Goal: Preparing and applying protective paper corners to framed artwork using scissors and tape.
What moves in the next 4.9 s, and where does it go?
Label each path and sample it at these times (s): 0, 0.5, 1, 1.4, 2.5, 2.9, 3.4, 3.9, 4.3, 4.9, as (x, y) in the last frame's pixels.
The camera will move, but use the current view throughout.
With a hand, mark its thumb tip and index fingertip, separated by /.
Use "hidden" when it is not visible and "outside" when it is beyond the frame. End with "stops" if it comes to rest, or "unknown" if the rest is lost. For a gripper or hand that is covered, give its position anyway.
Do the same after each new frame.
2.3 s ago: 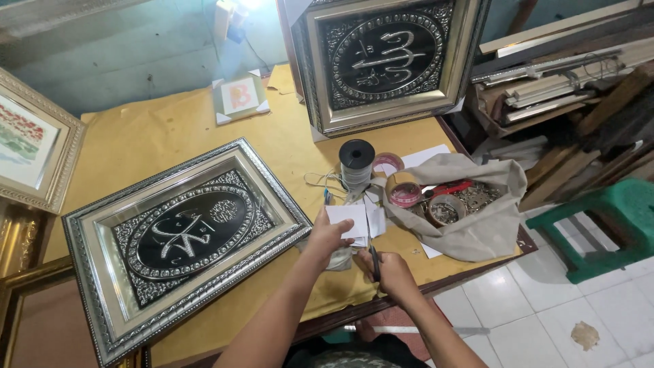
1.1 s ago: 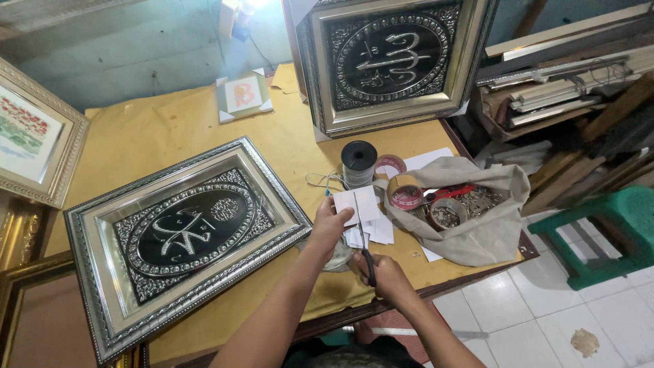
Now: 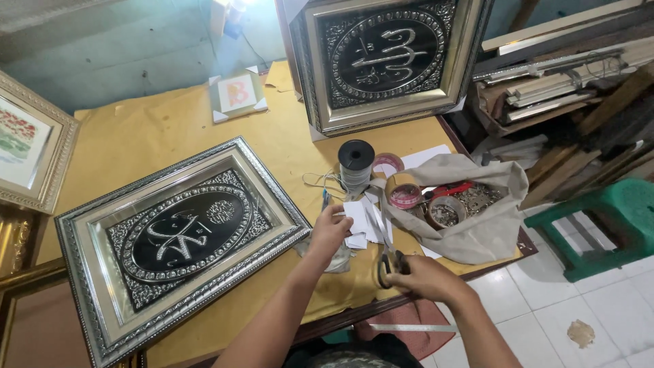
black-handled scissors: (386, 250) (398, 228) (406, 236) stops
silver-framed black calligraphy artwork: (186, 238) (186, 238) (186, 238) (186, 238) (206, 230) (215, 183) (228, 176) (206, 196) (177, 199) (179, 195)
white paper sheet: (355, 218) (352, 216) (340, 225) hidden hidden hidden hidden hidden hidden hidden
left hand: (351, 218)/(346, 209) (369, 237)/(361, 213) (340, 245)/(342, 225) (257, 248)/(252, 230) (48, 305)/(34, 304) (52, 268)/(52, 265) (50, 221)/(72, 225) (266, 143)/(242, 109) (280, 137)/(249, 117) (289, 141)/(259, 122)
right hand: (383, 279)/(401, 282) (414, 236)/(418, 232) (356, 235)/(351, 228) (298, 229)/(308, 218) (260, 184)/(274, 196) (265, 152)/(289, 156) (311, 160)/(302, 156) (312, 168)/(317, 166) (381, 212)/(380, 204) (377, 225)/(381, 209)

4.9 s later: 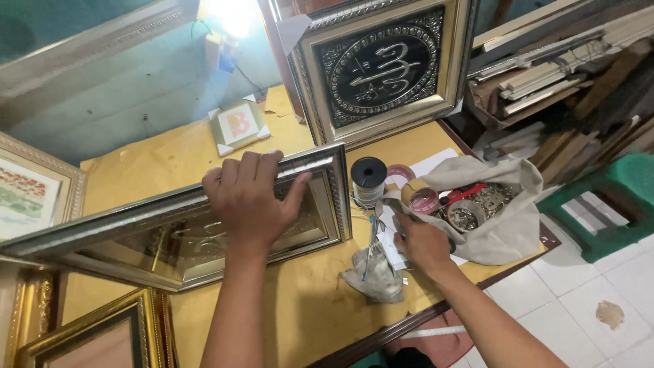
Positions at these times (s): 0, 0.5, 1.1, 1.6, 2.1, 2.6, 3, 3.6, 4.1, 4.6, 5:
silver-framed black calligraphy artwork: (199, 233) (198, 230) (197, 251) (190, 253) (189, 254) (188, 256) (187, 250) (177, 270) (169, 351) outside outside
metal stapler with blue tips: (370, 250) (370, 250) (370, 250) (370, 250) (370, 250) (370, 250) (376, 228) (392, 230) (402, 232) (392, 276) (396, 283)
white paper corner piece: (392, 223) (413, 187) (349, 161) (335, 174) (332, 183) (330, 174) (329, 168) (335, 197) (372, 300) (390, 356) (390, 359)
left hand: (310, 172)/(278, 157) (312, 180)/(280, 164) (325, 189)/(324, 163) (328, 188)/(316, 176) (335, 193)/(314, 183) (327, 186)/(330, 167) (327, 178)/(315, 173) (334, 211)/(326, 190) (365, 306)/(358, 291) (377, 359)/(375, 351) outside/(377, 356)
right hand: (396, 236)/(397, 219) (415, 193)/(419, 192) (358, 181)/(375, 160) (351, 184)/(371, 172) (346, 205)/(352, 181) (344, 187)/(358, 155) (364, 232)/(377, 236) (372, 218)/(378, 233) (395, 278)/(384, 241) (403, 347)/(385, 305) (398, 345)/(387, 310)

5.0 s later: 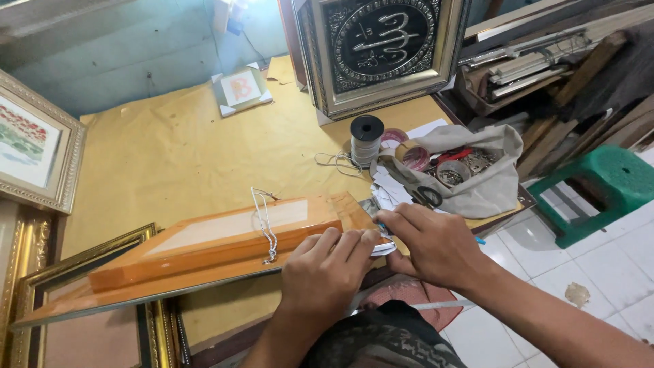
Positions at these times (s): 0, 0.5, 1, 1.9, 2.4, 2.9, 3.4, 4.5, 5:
silver-framed black calligraphy artwork: (217, 248) (209, 250) (204, 246) (202, 243) (182, 184) (198, 153) (199, 145) (228, 150) (198, 190)
metal stapler with blue tips: (386, 227) (381, 224) (372, 225) (369, 218) (373, 156) (364, 118) (352, 119) (365, 117) (370, 157)
white paper corner piece: (383, 247) (378, 251) (371, 254) (365, 249) (342, 153) (332, 107) (326, 107) (337, 120) (342, 171)
left hand: (373, 242)/(374, 233) (373, 242)/(367, 238) (367, 249)/(359, 237) (354, 255)/(348, 242) (326, 161)/(321, 141) (314, 95)/(317, 101) (317, 91)/(321, 96) (332, 120)/(324, 112) (333, 173)/(326, 165)
right hand: (389, 248)/(381, 217) (389, 250)/(372, 218) (381, 253)/(360, 218) (376, 250)/(357, 214) (344, 158)/(346, 142) (340, 126)/(351, 101) (336, 124)/(331, 98) (333, 124)/(334, 117) (339, 194)/(343, 148)

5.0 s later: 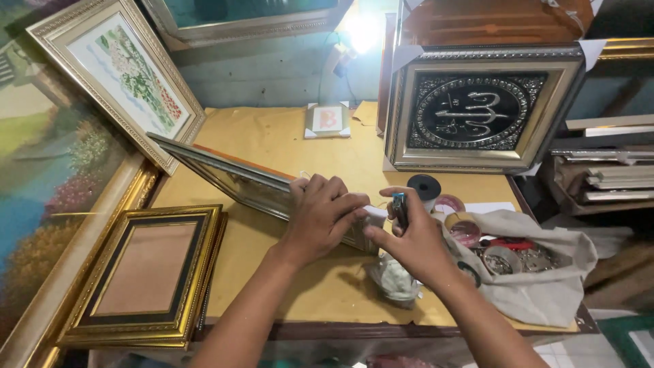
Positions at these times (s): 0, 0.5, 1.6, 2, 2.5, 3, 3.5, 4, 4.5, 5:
silver-framed black calligraphy artwork: (261, 189) (226, 248) (213, 255) (213, 251) (204, 249) (213, 240) (211, 226) (260, 177) (300, 151) (303, 145)
metal stapler with blue tips: (400, 210) (354, 288) (336, 315) (335, 300) (318, 298) (323, 293) (355, 263) (399, 187) (410, 131) (410, 128)
white paper corner piece: (375, 214) (345, 306) (333, 326) (324, 317) (318, 314) (324, 306) (333, 282) (375, 173) (390, 126) (391, 119)
left hand: (366, 212)/(365, 204) (331, 310)/(335, 296) (318, 331)/(325, 316) (316, 325)/(318, 294) (313, 326)/(304, 277) (319, 312)/(320, 276) (323, 289)/(322, 255) (368, 174)/(367, 165) (387, 110)/(370, 122) (387, 104)/(370, 115)
right hand: (367, 232)/(385, 195) (345, 316)/(339, 271) (330, 330)/(324, 301) (325, 325)/(317, 281) (319, 323)/(309, 287) (324, 314)/(322, 290) (328, 286)/(336, 242) (377, 175)/(379, 168) (395, 118)/(394, 120) (393, 114)/(394, 118)

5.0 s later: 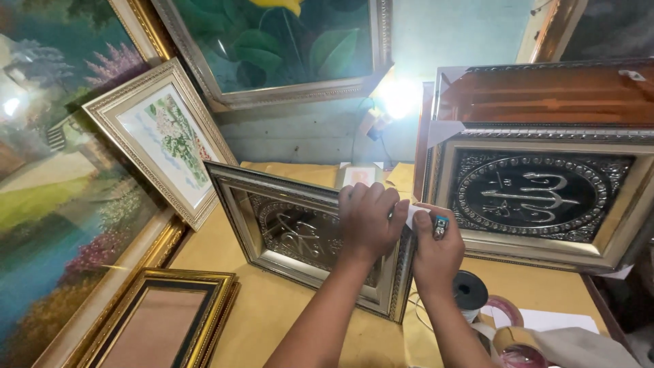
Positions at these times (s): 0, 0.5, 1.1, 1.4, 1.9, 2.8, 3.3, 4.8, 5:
silver-framed black calligraphy artwork: (307, 240) (275, 243) (264, 252) (275, 254) (245, 251) (280, 212) (282, 205) (274, 201) (269, 202)
metal stapler with blue tips: (439, 227) (433, 249) (422, 271) (276, 244) (275, 216) (375, 235) (376, 229) outside outside
white paper corner piece: (416, 216) (400, 228) (406, 251) (382, 248) (347, 263) hidden hidden hidden hidden
left hand: (409, 201)/(390, 208) (386, 239)/(384, 212) (188, 207)/(188, 195) (194, 218)/(215, 221) (177, 210)/(185, 226) (321, 163)/(296, 144) (336, 158)/(299, 135) (341, 147)/(295, 139) (339, 153)/(290, 143)
right hand: (418, 210)/(421, 211) (415, 229)/(421, 230) (406, 256)/(414, 253) (265, 237)/(271, 203) (278, 243)/(266, 205) (359, 236)/(384, 223) (358, 229)/(380, 223) outside/(476, 366) outside/(473, 364)

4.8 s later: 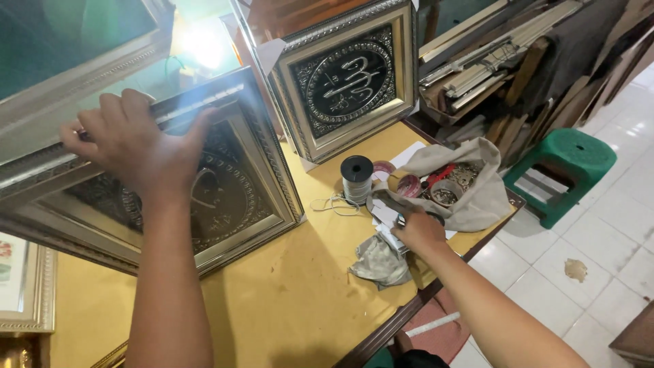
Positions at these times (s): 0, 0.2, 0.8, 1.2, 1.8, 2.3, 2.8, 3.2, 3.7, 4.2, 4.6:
silver-framed black calligraphy artwork: (174, 194) (170, 197) (175, 209) (175, 214) (165, 216) (169, 221) (163, 235) (147, 286) (186, 361) outside outside
metal stapler with blue tips: (399, 223) (395, 221) (396, 179) (346, 119) (299, 118) (288, 143) (300, 146) (338, 177) (346, 245) (348, 283) (347, 285)
white paper corner piece: hidden (384, 217) (383, 173) (300, 112) (244, 112) (242, 114) (250, 129) (289, 182) (341, 289) (350, 316) (349, 314)
left hand: (210, 97)/(149, 114) (214, 103)/(148, 120) (233, 112)/(172, 111) (237, 98)/(231, 105) (240, 119)/(226, 108) (238, 122)/(222, 122) (254, 135)/(249, 118) (288, 193)/(283, 180) (331, 292)/(332, 277) (337, 322)/(340, 309) (336, 320)/(340, 306)
right hand: (390, 229)/(396, 214) (396, 230)/(394, 213) (388, 186)/(395, 183) (316, 126)/(316, 124) (257, 121)/(269, 104) (256, 130)/(262, 105) (263, 143)/(271, 120) (306, 197)/(304, 154) (357, 276)/(328, 236) (361, 300)/(335, 275) (359, 292)/(340, 278)

